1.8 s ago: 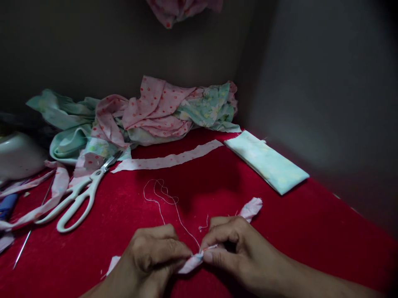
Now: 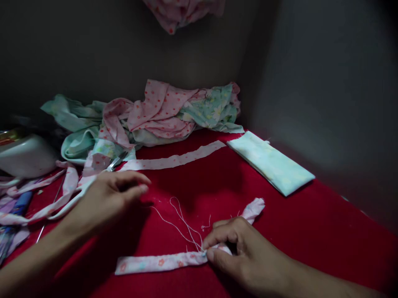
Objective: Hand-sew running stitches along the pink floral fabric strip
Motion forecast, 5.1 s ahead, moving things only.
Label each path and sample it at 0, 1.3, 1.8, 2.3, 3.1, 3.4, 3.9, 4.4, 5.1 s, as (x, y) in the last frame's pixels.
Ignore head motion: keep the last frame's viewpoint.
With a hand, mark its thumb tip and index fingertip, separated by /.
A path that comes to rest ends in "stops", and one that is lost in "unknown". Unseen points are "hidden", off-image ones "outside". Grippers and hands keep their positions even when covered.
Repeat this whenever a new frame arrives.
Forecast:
pink floral fabric strip: (194, 258) (196, 259) (196, 258) (197, 245) (208, 239) (200, 237) (194, 239) (190, 238) (188, 241)
sewing needle with white thread: hidden hidden (149, 203) (140, 215) (128, 232) (115, 237) hidden hidden (156, 223)
right hand: (212, 251)/(202, 262) (210, 250)/(199, 257) (211, 249)/(199, 257) (207, 238)/(208, 249) (270, 211)/(262, 209) (261, 210)/(251, 206) (259, 219)/(255, 220) (228, 230)/(220, 234) (207, 240)/(203, 236)

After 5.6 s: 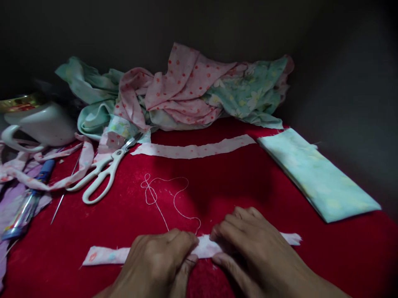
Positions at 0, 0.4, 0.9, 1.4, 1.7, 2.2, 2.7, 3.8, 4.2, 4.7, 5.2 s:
pink floral fabric strip: (204, 247) (204, 249) (202, 253) (200, 257) (197, 254) (199, 250) (194, 251) (197, 251) (197, 253) (207, 262) (206, 255)
sewing needle with white thread: (168, 229) (168, 230) (169, 236) (168, 234) (169, 231) (170, 228) (169, 221) (170, 222) (168, 223) (167, 233) (169, 227)
left hand: (185, 250)/(198, 256) (185, 251)/(199, 261) (183, 258)/(190, 270) (181, 254)/(192, 265) (181, 254)/(190, 265) (189, 246)/(190, 269) (181, 245)/(188, 252) (175, 255)/(185, 264) (180, 249)/(191, 258) (192, 246)/(201, 262) (191, 249)/(199, 267)
right hand: (218, 250)/(218, 252) (221, 250)/(222, 268) (214, 241)/(207, 236) (218, 248)/(215, 260) (215, 245)/(207, 255) (207, 256)/(215, 265) (207, 243)/(212, 259) (207, 244)/(207, 247) (214, 250)/(205, 257) (228, 246)/(230, 268) (214, 250)/(221, 261)

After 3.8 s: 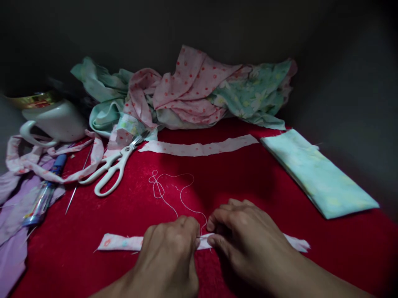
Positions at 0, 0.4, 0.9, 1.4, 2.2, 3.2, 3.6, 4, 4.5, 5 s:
pink floral fabric strip: (203, 242) (203, 243) (213, 251) (213, 245) (206, 244) (216, 248) (215, 247) (216, 248) (218, 253) (216, 254)
sewing needle with white thread: (177, 215) (176, 215) (175, 224) (178, 218) (181, 201) (214, 246) (211, 245) (214, 245) (216, 248) (213, 246)
left hand: (183, 245)/(192, 253) (188, 239)/(198, 247) (200, 236)/(207, 251) (198, 239)/(206, 255) (193, 227)/(196, 229) (205, 248)/(216, 265) (204, 246)/(210, 268) (207, 246)/(218, 268) (208, 247)/(222, 265) (208, 243)/(212, 256)
right hand: (212, 236)/(212, 239) (219, 241)/(211, 247) (234, 237)/(236, 255) (220, 241)/(226, 250) (216, 243)/(213, 248) (224, 249)/(214, 254) (223, 247)/(213, 249) (224, 246)/(215, 252) (224, 248)/(218, 257) (219, 249)/(217, 260)

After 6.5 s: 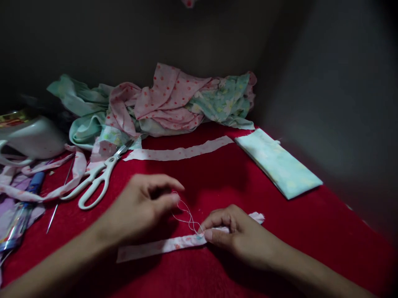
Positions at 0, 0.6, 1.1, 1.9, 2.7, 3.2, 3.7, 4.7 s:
pink floral fabric strip: (194, 240) (195, 240) (194, 240) (195, 240) (203, 241) stops
sewing needle with white thread: (177, 201) (168, 178) (171, 188) (177, 205) (197, 238) (204, 239) (202, 238) (201, 236)
left hand: (178, 193)/(181, 191) (173, 180)/(169, 189) unknown
right hand: (206, 236)/(199, 246) (206, 236)/(197, 245) (204, 237)/(197, 245) (205, 237)/(200, 248) (214, 234)/(212, 244) (212, 234)/(211, 242) (212, 234)/(210, 243) (213, 231)/(212, 234)

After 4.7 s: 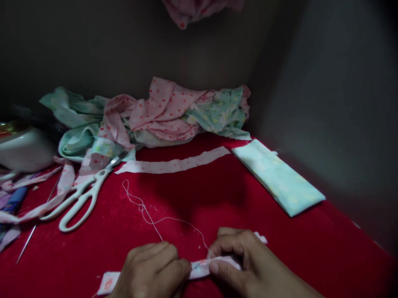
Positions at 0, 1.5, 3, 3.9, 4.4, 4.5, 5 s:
pink floral fabric strip: (199, 269) (202, 275) (188, 273) (191, 271) (191, 273) (192, 273) (196, 278)
sewing needle with white thread: (196, 266) (200, 267) (122, 176) (154, 192) (172, 218) (176, 224) (196, 261)
left hand: (181, 266)/(189, 278) (183, 263)/(196, 281) (114, 171)/(103, 164) (158, 193)/(149, 201) unknown
right hand: (210, 258)/(209, 262) (215, 271)/(206, 277) (205, 265)/(199, 269) (205, 264)/(197, 270) (205, 266)/(198, 275) (206, 266)/(198, 276) (207, 269)/(197, 279)

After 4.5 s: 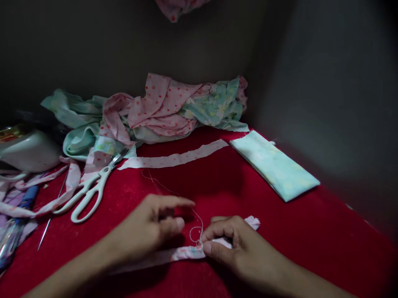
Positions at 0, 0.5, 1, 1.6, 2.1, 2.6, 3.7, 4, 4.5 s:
pink floral fabric strip: (193, 252) (196, 257) (194, 253) (202, 247) (208, 247) (205, 249) (205, 252) stops
sewing needle with white thread: (176, 211) (196, 242) (183, 219) (182, 220) (204, 247) stops
left hand: (183, 216)/(192, 204) (196, 237)/(188, 258) (183, 216)/(179, 235) (179, 220)/(181, 229) (189, 262)/(205, 254) (186, 254)/(202, 250) unknown
right hand: (205, 247)/(198, 255) (206, 249)/(197, 257) (207, 246)/(203, 255) (212, 245)/(210, 248) (214, 247)/(211, 252) (212, 245)/(210, 252) (216, 248)/(212, 245) (219, 251)/(208, 251) (217, 252)/(205, 257)

